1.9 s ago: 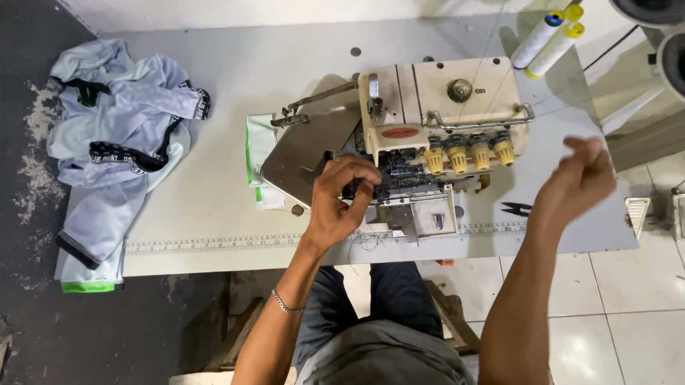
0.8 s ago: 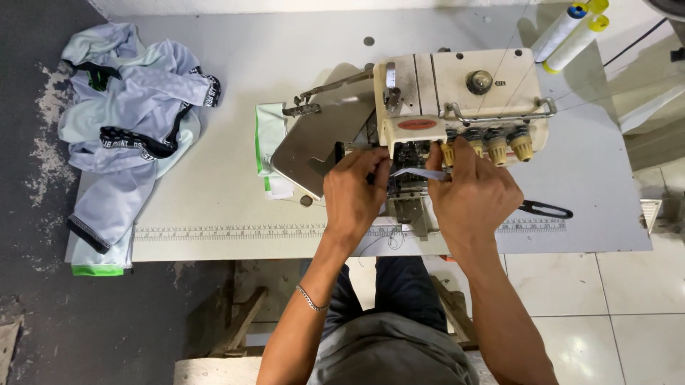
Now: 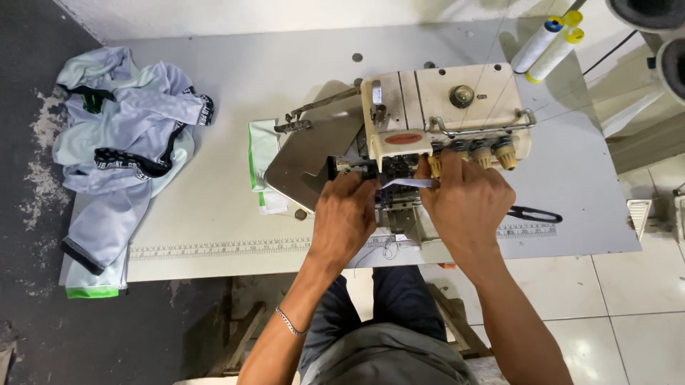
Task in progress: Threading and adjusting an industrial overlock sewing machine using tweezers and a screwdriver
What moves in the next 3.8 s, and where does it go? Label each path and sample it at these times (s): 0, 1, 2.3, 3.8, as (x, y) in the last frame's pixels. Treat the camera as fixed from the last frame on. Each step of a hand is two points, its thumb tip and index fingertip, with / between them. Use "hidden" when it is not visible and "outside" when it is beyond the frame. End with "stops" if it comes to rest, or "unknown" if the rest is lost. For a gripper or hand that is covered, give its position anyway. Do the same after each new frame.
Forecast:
metal tweezers: (417, 183) (451, 241) (453, 202) (431, 196)
left hand: (370, 192)/(378, 190) (363, 211)/(371, 207) (362, 213)/(371, 212) (342, 209)/(349, 205)
right hand: (430, 162)/(448, 161) (433, 235)/(432, 239) (453, 163)/(470, 155) (440, 210)/(433, 199)

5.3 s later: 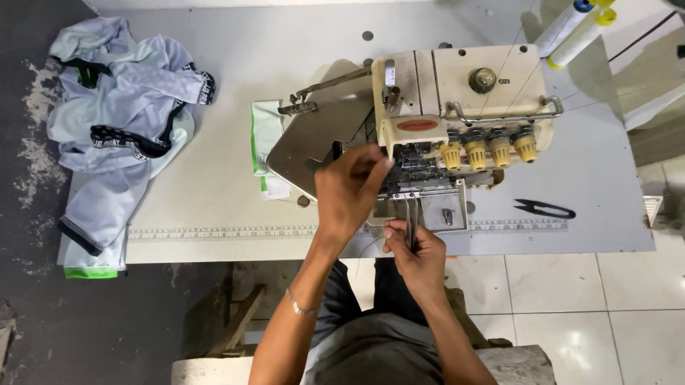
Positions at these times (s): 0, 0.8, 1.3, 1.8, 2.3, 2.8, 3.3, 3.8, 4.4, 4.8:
metal tweezers: (412, 226) (434, 226) (443, 180) (438, 170) (435, 169) (414, 225) (370, 184) (367, 203) (409, 256) (400, 259)
left hand: (390, 162)/(383, 156) (376, 157)/(382, 161) (374, 154)/(383, 160) (379, 175)/(383, 182) (371, 205)/(374, 217) (373, 242)/(377, 250) (373, 251)/(376, 263) (378, 272)/(385, 273) (319, 314)/(322, 300) (162, 212)/(163, 198)
right hand: (385, 234)/(388, 226) (413, 225)/(410, 219) (436, 154)/(472, 142) (444, 145)/(464, 141) (445, 149)/(465, 140) (416, 193)/(422, 189) (390, 173)/(391, 160) (395, 203)/(393, 173) (407, 233)/(410, 215) (399, 186)/(398, 189)

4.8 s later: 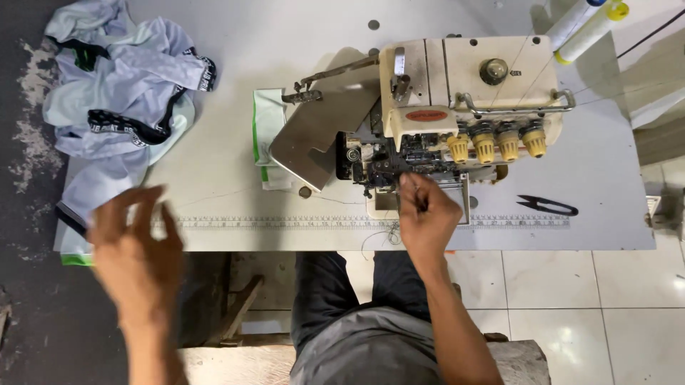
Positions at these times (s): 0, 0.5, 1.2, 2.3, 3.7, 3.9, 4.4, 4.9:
metal tweezers: (404, 253) (395, 258) (459, 244) (591, 182) (571, 178) stops
black thread snips: (548, 205) (548, 205) (548, 205) (548, 205) (548, 205) (548, 205) (545, 207) (430, 244)
left hand: (162, 203)/(163, 187) (386, 160)/(391, 151) (375, 169)/(380, 172) (421, 171)/(371, 143) (370, 174)/(363, 168) (407, 158)/(382, 162) (402, 243)/(404, 210) (408, 287)/(409, 236)
right hand: (403, 181)/(402, 184) (380, 235)/(379, 231) (451, 202)/(469, 194) (581, 178)/(593, 176) (531, 220)/(531, 219) (555, 201)/(559, 195) (531, 202)/(536, 197) (414, 247)/(409, 247)

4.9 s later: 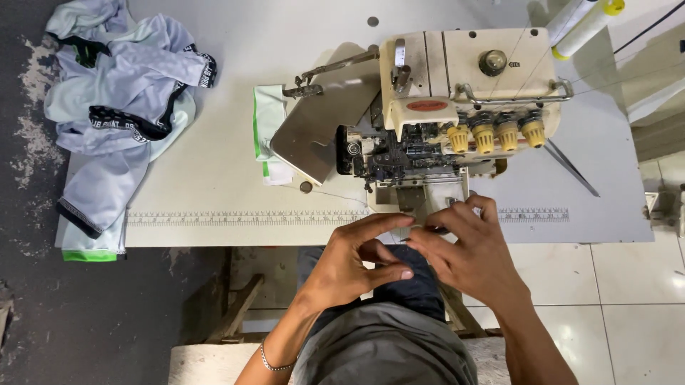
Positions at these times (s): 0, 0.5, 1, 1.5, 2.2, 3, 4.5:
black thread snips: (433, 230) (433, 233) (407, 246) (424, 253) (427, 240) hidden (552, 174)
left hand: (410, 275)/(411, 224) (406, 281)/(409, 229) (375, 259)/(371, 241) (401, 201)/(404, 172) (407, 270)/(409, 223) (401, 278)/(403, 239) (26, 360)/(51, 314)
right hand: (416, 236)/(411, 236) (424, 232)/(428, 231) (387, 235)/(382, 237) (387, 267)/(401, 233) (412, 241)/(404, 245) (459, 225)/(454, 233) (391, 258)/(391, 215)

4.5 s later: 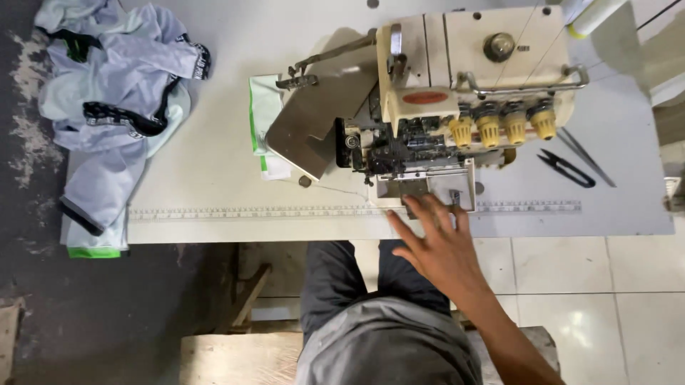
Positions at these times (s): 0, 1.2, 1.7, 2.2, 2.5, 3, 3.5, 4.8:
metal tweezers: (588, 157) (588, 157) (588, 157) (588, 157) (588, 157) (588, 157) (567, 140) (613, 196)
left hand: (38, 357)/(60, 312) (339, 325)/(339, 280) (253, 211)/(296, 181) (401, 242)/(419, 191) (327, 192)/(381, 188) (397, 136)/(372, 114) (360, 178)/(359, 172) (349, 221)/(369, 203)
right hand: (391, 254)/(390, 210) (327, 253)/(295, 235) (325, 282)/(313, 241) (395, 252)/(397, 202) (366, 263)/(354, 225) (579, 141)/(581, 138) (586, 141)/(581, 145) (599, 174)/(580, 153)

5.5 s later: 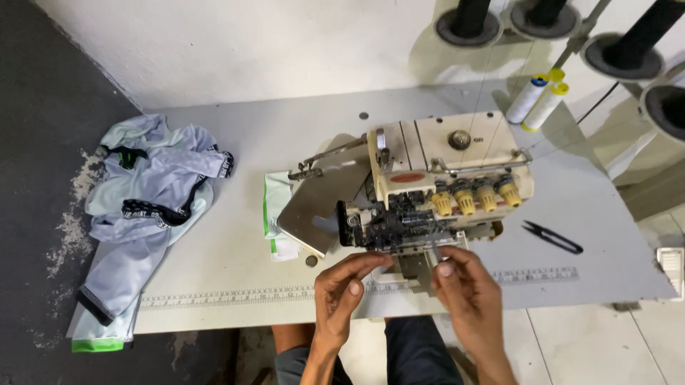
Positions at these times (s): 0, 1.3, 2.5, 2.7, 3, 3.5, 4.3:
metal tweezers: (438, 257) (422, 249) (406, 257) (399, 244) (388, 252) (394, 254) (385, 258)
left hand: (360, 280)/(385, 261) (355, 275)/(390, 255) (358, 267)/(392, 230) (355, 251)/(388, 225) (362, 263)/(391, 236) (362, 266)/(394, 240) (344, 238)/(356, 225)
right hand: (441, 273)/(434, 256) (440, 277)/(442, 257) (428, 243)/(418, 235) (425, 239)/(420, 230) (416, 247)/(409, 238) (415, 249)/(411, 241) (422, 246)/(419, 243)

